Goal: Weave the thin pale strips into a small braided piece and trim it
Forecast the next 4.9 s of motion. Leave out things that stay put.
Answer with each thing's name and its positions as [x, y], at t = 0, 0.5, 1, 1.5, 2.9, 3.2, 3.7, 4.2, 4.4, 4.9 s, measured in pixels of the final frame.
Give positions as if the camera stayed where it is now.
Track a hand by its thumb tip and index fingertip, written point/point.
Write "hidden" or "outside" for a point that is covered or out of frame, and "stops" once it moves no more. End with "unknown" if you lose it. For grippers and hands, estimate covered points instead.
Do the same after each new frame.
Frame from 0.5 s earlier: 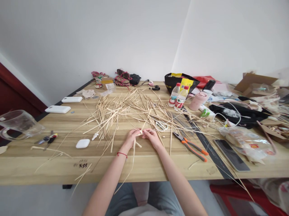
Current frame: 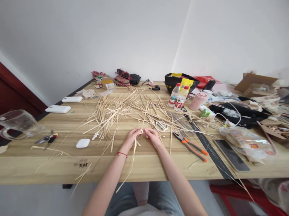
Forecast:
left hand: [141, 131]/[143, 131] [140, 131]/[140, 129] [140, 130]/[140, 129] [141, 132]/[140, 130] [141, 132]/[141, 131] [141, 132]/[141, 130] [142, 132]/[143, 131] [141, 131]/[138, 131] [141, 131]/[134, 131] [142, 134]/[142, 130]

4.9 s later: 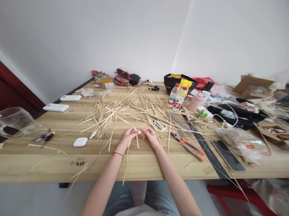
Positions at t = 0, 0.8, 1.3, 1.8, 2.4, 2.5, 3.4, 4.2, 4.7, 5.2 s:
small braided piece of pale strips: [138, 131] [137, 131] [130, 127] [133, 129] [134, 130] stops
left hand: [140, 133]/[140, 130] [140, 132]/[140, 129] [134, 128]/[132, 125] [138, 129]/[136, 127] stops
right hand: [144, 131]/[145, 133] [142, 133]/[141, 130] [140, 137]/[139, 138] [135, 121]/[134, 115] [144, 125]/[141, 123] [146, 124]/[143, 121] [150, 122]/[152, 119] [153, 121]/[154, 118] [152, 122]/[153, 118] [146, 124]/[146, 121]

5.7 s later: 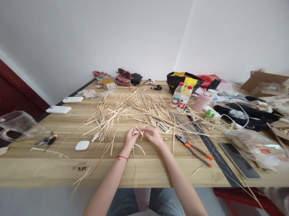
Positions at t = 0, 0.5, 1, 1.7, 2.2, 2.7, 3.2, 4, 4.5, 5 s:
small braided piece of pale strips: [138, 131] [138, 131] [138, 129] [139, 120] [138, 121] [138, 121] [136, 121] [134, 125] stops
left hand: [141, 133]/[140, 129] [142, 134]/[140, 128] [141, 135]/[137, 126] [126, 131]/[120, 129] [121, 131]/[117, 129] [121, 131]/[118, 130] [135, 132]/[129, 125] [136, 130]/[136, 128] stops
right hand: [145, 133]/[141, 130] [147, 132]/[144, 129] [150, 131]/[148, 132] [154, 127]/[153, 127] [154, 127]/[153, 127] [155, 127]/[154, 127] [152, 128]/[151, 129] [149, 131]/[148, 130] stops

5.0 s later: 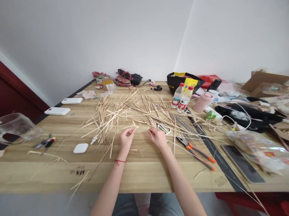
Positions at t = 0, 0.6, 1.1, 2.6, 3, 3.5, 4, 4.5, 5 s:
left hand: [136, 130]/[135, 130] [137, 131]/[138, 131] [136, 130]/[135, 129] [138, 132]/[137, 130] [140, 133]/[141, 134] [137, 131]/[138, 129] [137, 131]/[140, 130] [139, 131]/[138, 130] [136, 129]/[137, 129]
right hand: [149, 131]/[148, 132] [146, 134]/[144, 134] [144, 135]/[143, 134] [145, 134]/[143, 133] [147, 133]/[145, 132] [148, 134]/[144, 132] [142, 133]/[138, 129] [145, 132]/[145, 126] [151, 127]/[151, 125]

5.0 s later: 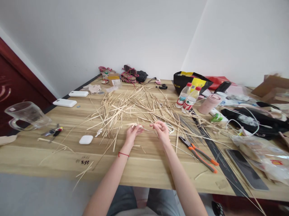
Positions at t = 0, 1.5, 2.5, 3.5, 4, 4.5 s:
left hand: [140, 127]/[140, 126] [135, 125]/[135, 123] stops
right hand: [155, 125]/[155, 123] [140, 142]/[139, 142] [141, 143]/[139, 142] [142, 133]/[146, 129] [135, 126]/[137, 122] [140, 121]/[140, 122]

